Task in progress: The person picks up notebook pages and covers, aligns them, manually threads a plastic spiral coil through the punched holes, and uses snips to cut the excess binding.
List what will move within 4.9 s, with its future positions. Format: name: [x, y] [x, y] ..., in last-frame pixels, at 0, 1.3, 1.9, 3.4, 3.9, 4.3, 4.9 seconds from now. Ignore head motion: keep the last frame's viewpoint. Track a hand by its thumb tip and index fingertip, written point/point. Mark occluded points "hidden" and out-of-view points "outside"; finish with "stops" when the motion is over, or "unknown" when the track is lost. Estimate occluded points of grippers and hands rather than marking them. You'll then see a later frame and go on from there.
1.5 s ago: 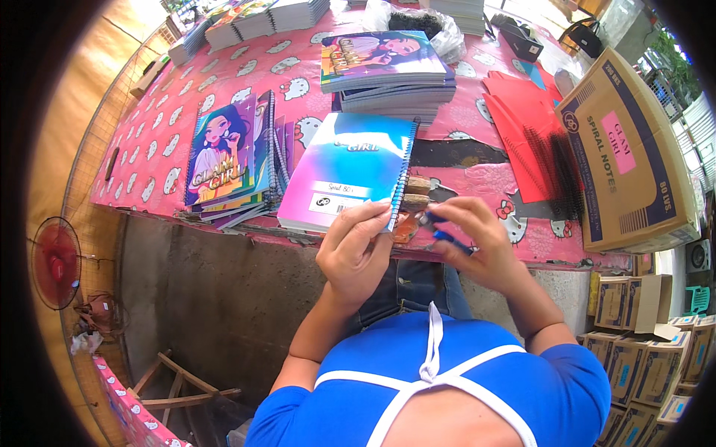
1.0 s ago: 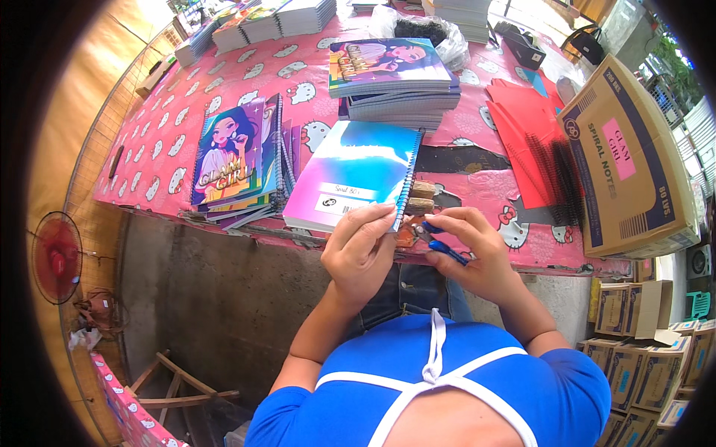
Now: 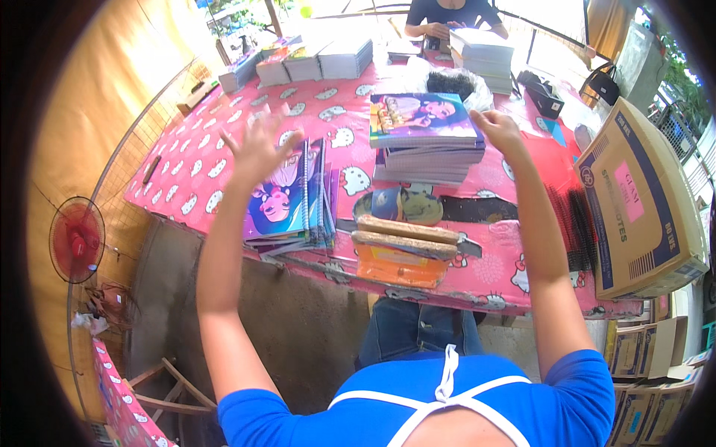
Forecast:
Glam Girl notebook: [423, 117] [419, 110] [396, 185] [420, 230] [421, 245] [420, 241] [404, 239]
left hand: [303, 136]/[280, 109] [426, 256]/[420, 220] [350, 192]/[342, 184] [458, 238]/[460, 202] [450, 270]/[455, 255] [462, 263]/[458, 247] [459, 257]/[449, 242]
right hand: [467, 114]/[479, 125] [382, 139]/[364, 134] [484, 199]/[492, 160] [546, 200]/[542, 190] [492, 267]/[485, 252] [495, 263]/[488, 251] [486, 240]/[484, 233]

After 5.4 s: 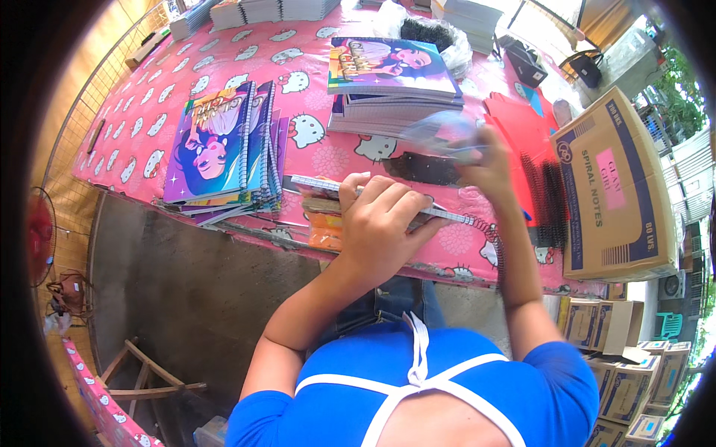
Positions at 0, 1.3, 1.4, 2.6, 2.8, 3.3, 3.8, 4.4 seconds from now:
Glam Girl notebook: [375, 203] [396, 200] [396, 200] [394, 197] [384, 192] [352, 187] [346, 189] [211, 141]
blue-handled snips: [509, 208] [509, 208] [509, 208] [509, 208] [509, 208] [471, 236] [423, 273] [521, 210]
blue camouflage slipper: [444, 136] [465, 155] [393, 151] [363, 146] [409, 162] stops
black spiral coil: [483, 228] [442, 197] [417, 191] [398, 185] [392, 186] [412, 199] [411, 197] [174, 149]
left hand: [438, 220]/[425, 204] [375, 193]/[343, 170] [371, 190]/[334, 162] [318, 178]/[309, 162] [320, 175]/[300, 168] [396, 253]/[395, 243] [374, 236]/[376, 234] [187, 159]/[156, 174]
right hand: [452, 154]/[462, 141] [428, 182]/[426, 155] [405, 169]/[408, 144] [404, 158]/[401, 134] [437, 191]/[444, 160] [460, 246]/[466, 219] [429, 273]/[414, 262] [371, 101]/[365, 82]

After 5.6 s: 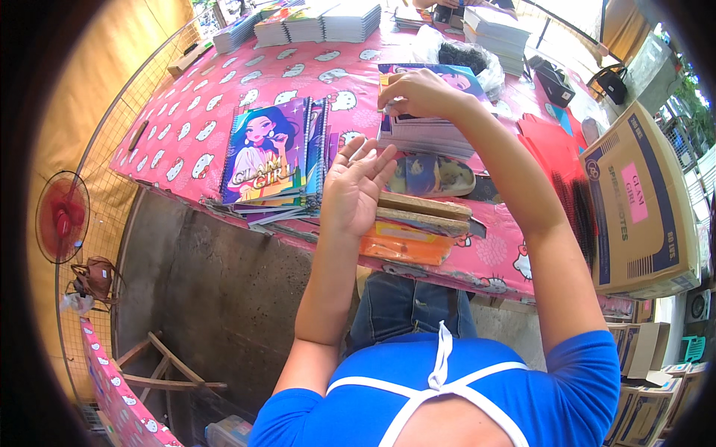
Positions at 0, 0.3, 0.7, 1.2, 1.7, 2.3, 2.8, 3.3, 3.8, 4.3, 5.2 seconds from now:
Glam Girl notebook: [431, 85] [430, 85] [404, 130] [430, 205] [442, 205] [420, 208] [415, 220] [416, 209] [420, 212] [423, 208] [426, 211]
blue camouflage slipper: [431, 175] [431, 175] [431, 175] [431, 175] [431, 175] [431, 175] [431, 175] [431, 175] [426, 170] [521, 197] [500, 161]
black spiral coil: hidden hidden hidden hidden [564, 197] [514, 233] [506, 243] [508, 229] [518, 237] [515, 233] [466, 205]
left hand: [368, 154]/[362, 138] [367, 152]/[363, 138] [371, 141]/[366, 134] [385, 186]/[349, 143] [455, 212]/[433, 155] [476, 226]/[472, 215] [469, 246]/[475, 232] [472, 227]/[463, 212] [471, 227]/[463, 201] [474, 223]/[462, 200] [413, 205]/[385, 184]
right hand: [391, 115]/[379, 104] [395, 111]/[384, 101] [443, 183]/[446, 134] [461, 248]/[463, 225] [555, 192]/[561, 191] [504, 232]/[506, 212] [499, 247]/[495, 236] [495, 225]/[502, 212] [454, 195]/[452, 177] [505, 211]/[496, 193] [470, 189]/[463, 170]

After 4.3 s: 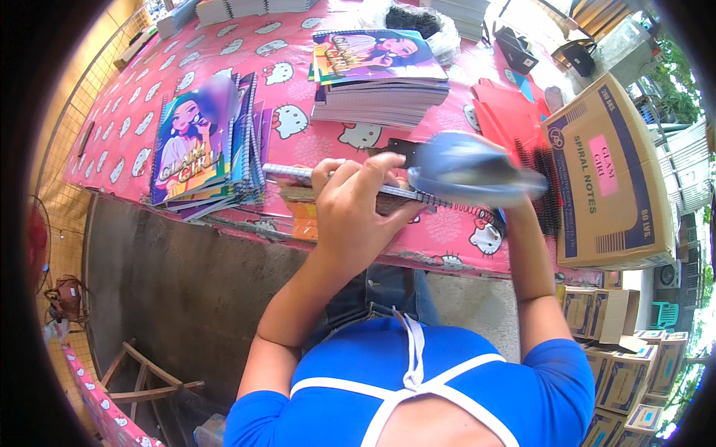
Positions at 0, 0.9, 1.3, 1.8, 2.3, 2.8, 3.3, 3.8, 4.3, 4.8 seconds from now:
Glam Girl notebook: [358, 187] [363, 189] [361, 189] [363, 188] [311, 164] [332, 176] [175, 115] [187, 151] [182, 141] [182, 141]
Glam Girl notebook: [377, 56] [377, 56] [377, 56] [377, 56] [377, 56] [377, 56] [377, 56] [375, 56] [408, 79] [350, 181]
blue-handled snips: [507, 195] [507, 195] [507, 195] [507, 195] [493, 194] [414, 257] [499, 196] [504, 199] [517, 204] [517, 204]
blue camouflage slipper: [474, 170] [454, 129] [373, 117] [356, 141] [358, 153] stops
black spiral coil: [470, 209] [413, 178] [382, 171] [375, 171] [389, 172] [393, 185] [154, 80] [225, 142] [219, 133] [219, 133]
left hand: [419, 201]/[402, 176] [348, 184]/[313, 163] [327, 177]/[286, 147] [298, 176]/[284, 158] [363, 249]/[368, 246] [375, 237]/[373, 228] [54, 196]/[54, 197] [219, 115]/[200, 98] [303, 98]/[267, 62] [286, 181]/[231, 152]
right hand: [457, 184]/[447, 164] [413, 161]/[404, 141] [381, 149]/[375, 123] [388, 157]/[382, 125] [491, 204]/[506, 184] [421, 277]/[420, 239] [494, 203]/[509, 190] [415, 58]/[430, 76] [464, 124]/[475, 111] [405, 229]/[426, 184]

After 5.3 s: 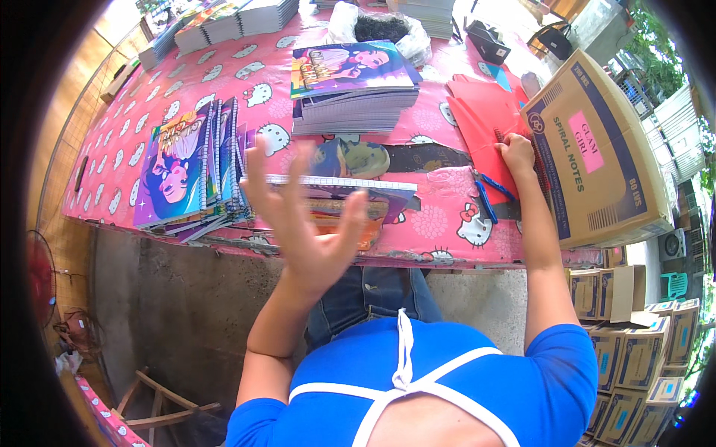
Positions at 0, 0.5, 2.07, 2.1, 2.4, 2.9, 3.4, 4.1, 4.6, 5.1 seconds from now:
Glam Girl notebook: [341, 190] [328, 195] [329, 204] [331, 204] [332, 196] [334, 189] [342, 192] [346, 193] [339, 182] [341, 195]
blue camouflage slipper: [345, 160] [345, 160] [345, 160] [345, 160] [354, 148] [416, 148] [380, 141] [340, 139] [315, 132] [361, 161]
black spiral coil: [515, 145] [446, 186] [446, 207] [449, 208] [447, 208] [435, 190] [415, 184] [366, 177] [342, 169] [336, 180]
left hand: [355, 193]/[304, 141] [396, 206]/[388, 189] [395, 213]/[384, 199] [396, 213]/[385, 199] [390, 206]/[370, 194] [393, 197]/[360, 165] [350, 196]/[322, 180] [322, 185]/[284, 169] [292, 181]/[256, 161] [276, 184]/[254, 159]
right hand: [501, 142]/[508, 139] [445, 185]/[440, 169] [414, 165]/[405, 139] [408, 151]/[400, 123] [390, 163]/[391, 144] [420, 168]/[417, 144] [389, 156]/[390, 136] [360, 159]/[352, 139] [342, 148]/[327, 127] [401, 182]/[402, 156]

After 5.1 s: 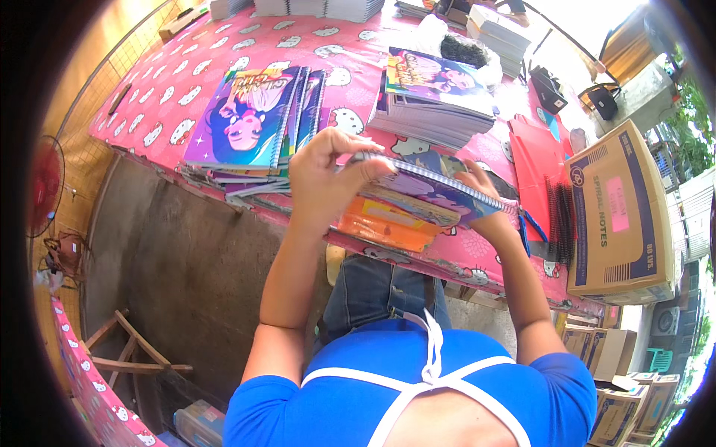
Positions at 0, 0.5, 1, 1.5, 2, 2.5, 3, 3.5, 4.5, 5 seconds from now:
Glam Girl notebook: [427, 192] [396, 172] [394, 177] [245, 112] [262, 112] stops
Glam Girl notebook: [437, 79] [437, 79] [437, 79] [437, 79] [468, 91] [465, 167] [404, 192] [429, 185] [416, 204] [424, 192]
blue-handled snips: [526, 221] [527, 224] [460, 259] [526, 214] [534, 217] [548, 223] stops
black spiral coil: [434, 178] [452, 193] [452, 193] [206, 114] [221, 108] stops
black spiral coil: hidden hidden hidden hidden hidden hidden hidden [559, 200] [508, 230] [505, 220]
left hand: [377, 162]/[364, 132] [431, 234]/[431, 221] [423, 229]/[428, 225] [202, 139]/[190, 156] [249, 133]/[217, 122] [397, 156]/[398, 135] [387, 191]/[325, 138] [471, 213]/[476, 166] [462, 237]/[463, 223] [471, 214]/[470, 195]
right hand: [457, 199]/[465, 176] [520, 234]/[526, 219] [480, 265]/[451, 262] [520, 199]/[531, 193] [501, 104]/[507, 110] [471, 220]/[479, 199] [474, 223]/[485, 201] [564, 186]/[566, 180] [497, 237]/[496, 226] [494, 226]/[494, 212]

